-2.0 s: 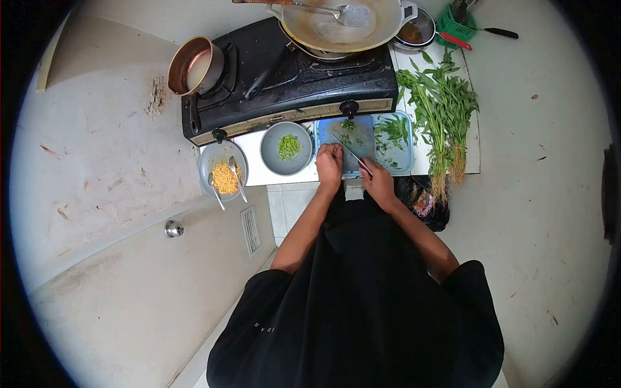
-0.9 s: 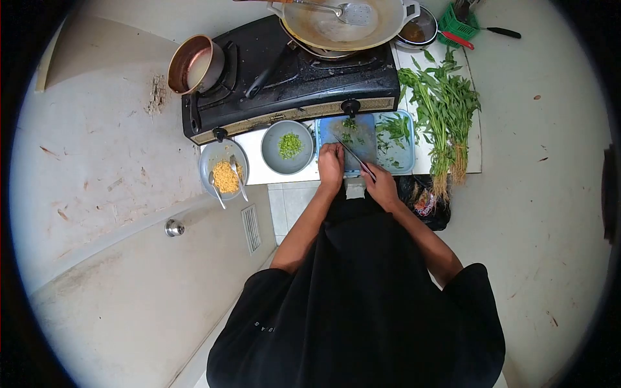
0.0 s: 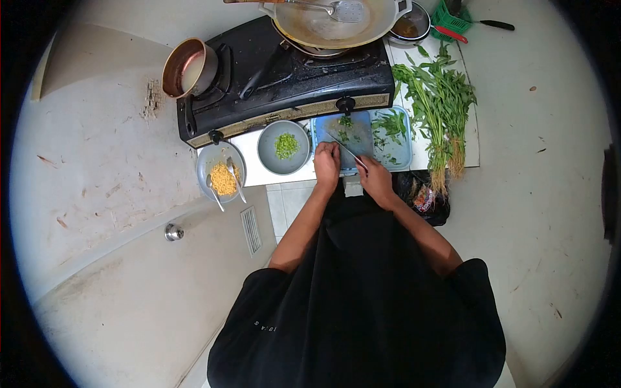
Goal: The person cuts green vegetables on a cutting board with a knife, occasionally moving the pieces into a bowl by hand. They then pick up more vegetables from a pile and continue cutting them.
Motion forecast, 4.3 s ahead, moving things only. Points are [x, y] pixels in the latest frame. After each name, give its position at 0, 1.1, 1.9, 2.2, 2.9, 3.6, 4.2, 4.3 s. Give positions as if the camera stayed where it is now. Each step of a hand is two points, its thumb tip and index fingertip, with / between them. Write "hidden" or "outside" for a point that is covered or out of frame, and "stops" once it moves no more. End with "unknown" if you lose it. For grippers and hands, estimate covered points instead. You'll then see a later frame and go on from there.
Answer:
kitchen knife with dark red handle: [348, 150] [352, 157] [351, 156] [349, 148] [355, 143] [389, 153] [411, 164] [412, 164]
small bunch of green leaves: [339, 145] [339, 147] [338, 147] [341, 139] [345, 133] [345, 125] stops
left hand: [337, 145]/[336, 143] [336, 146]/[335, 145] [337, 154]/[337, 145] [336, 152]/[336, 144] [329, 151]/[328, 149] [372, 133]/[376, 125] [386, 122]/[387, 121] [385, 121]/[388, 120]
right hand: [360, 163]/[361, 158] [359, 167]/[360, 161] [359, 168]/[359, 162] [356, 158]/[357, 152] [364, 153]/[364, 147] [393, 169]/[394, 163] [410, 180]/[411, 176] [410, 180]/[411, 176]

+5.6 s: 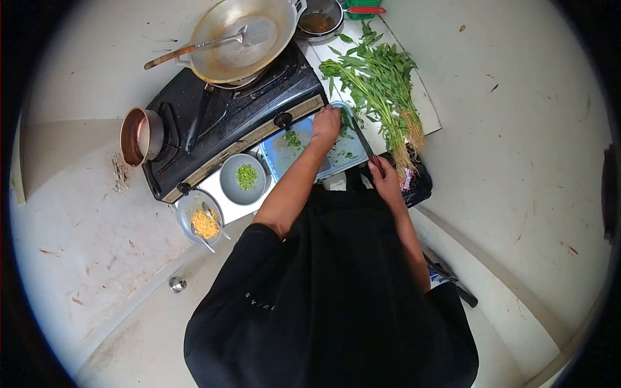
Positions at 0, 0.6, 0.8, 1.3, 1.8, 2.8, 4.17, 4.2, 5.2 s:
kitchen knife with dark red handle: [367, 147] [361, 143] [352, 144] [328, 149] [322, 153] [328, 150] [329, 151] [329, 151] [334, 157]
handful of green leaves: [340, 121] [330, 132] [313, 146] [291, 164] [289, 166] [291, 164] [294, 163] [294, 163] [296, 169]
left hand: [334, 114]/[334, 113] [328, 122]/[334, 122] [307, 136]/[316, 135] [294, 167]/[289, 155] [291, 169]/[284, 160] [291, 166]/[285, 160] [290, 157]/[294, 155] [291, 157]/[294, 155] [296, 166]/[295, 161]
right hand: [370, 162]/[371, 158] [365, 158]/[367, 154] [357, 158]/[359, 153] [335, 161]/[336, 155] [331, 165]/[333, 158] [337, 162]/[338, 155] [336, 162]/[339, 156] [336, 162]/[339, 156] [342, 169]/[344, 162]

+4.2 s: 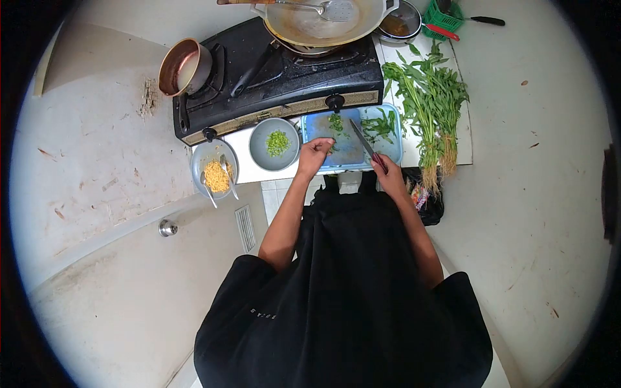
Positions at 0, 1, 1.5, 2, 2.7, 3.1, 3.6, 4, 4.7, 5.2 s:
kitchen knife with dark red handle: [368, 146] [371, 154] [372, 153] [368, 148] [358, 146] [355, 151] [350, 156] [349, 157] [345, 156] [343, 155]
right hand: [372, 160]/[375, 155] [375, 168]/[378, 162] [375, 166]/[378, 161] [372, 161]/[375, 156] [364, 159]/[366, 153] [362, 164]/[365, 158] [357, 168]/[360, 163] [357, 167]/[359, 161] [354, 168]/[355, 163] [351, 167]/[352, 160]

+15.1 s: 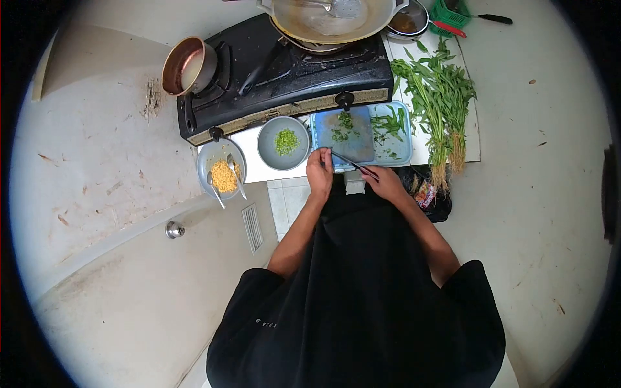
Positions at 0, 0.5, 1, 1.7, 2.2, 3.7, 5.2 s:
kitchen knife with dark red handle: [354, 165] [373, 148] [411, 154] [410, 153] [411, 151] [418, 157] [418, 155]
few long green leaves: [383, 121] [383, 121] [388, 120] [384, 122] [361, 136] [351, 154] [351, 154]
left hand: [328, 149]/[326, 148] [350, 131]/[349, 130] [385, 122]/[390, 115] [385, 117]/[382, 116] [365, 134]/[370, 127] [379, 115]/[378, 113] [379, 111]/[378, 110]
right hand: [363, 173]/[363, 168] [376, 162]/[378, 157] [408, 168]/[410, 165] [408, 166]/[410, 163] [409, 165]/[411, 161] [414, 166]/[416, 163] [414, 164]/[416, 162]

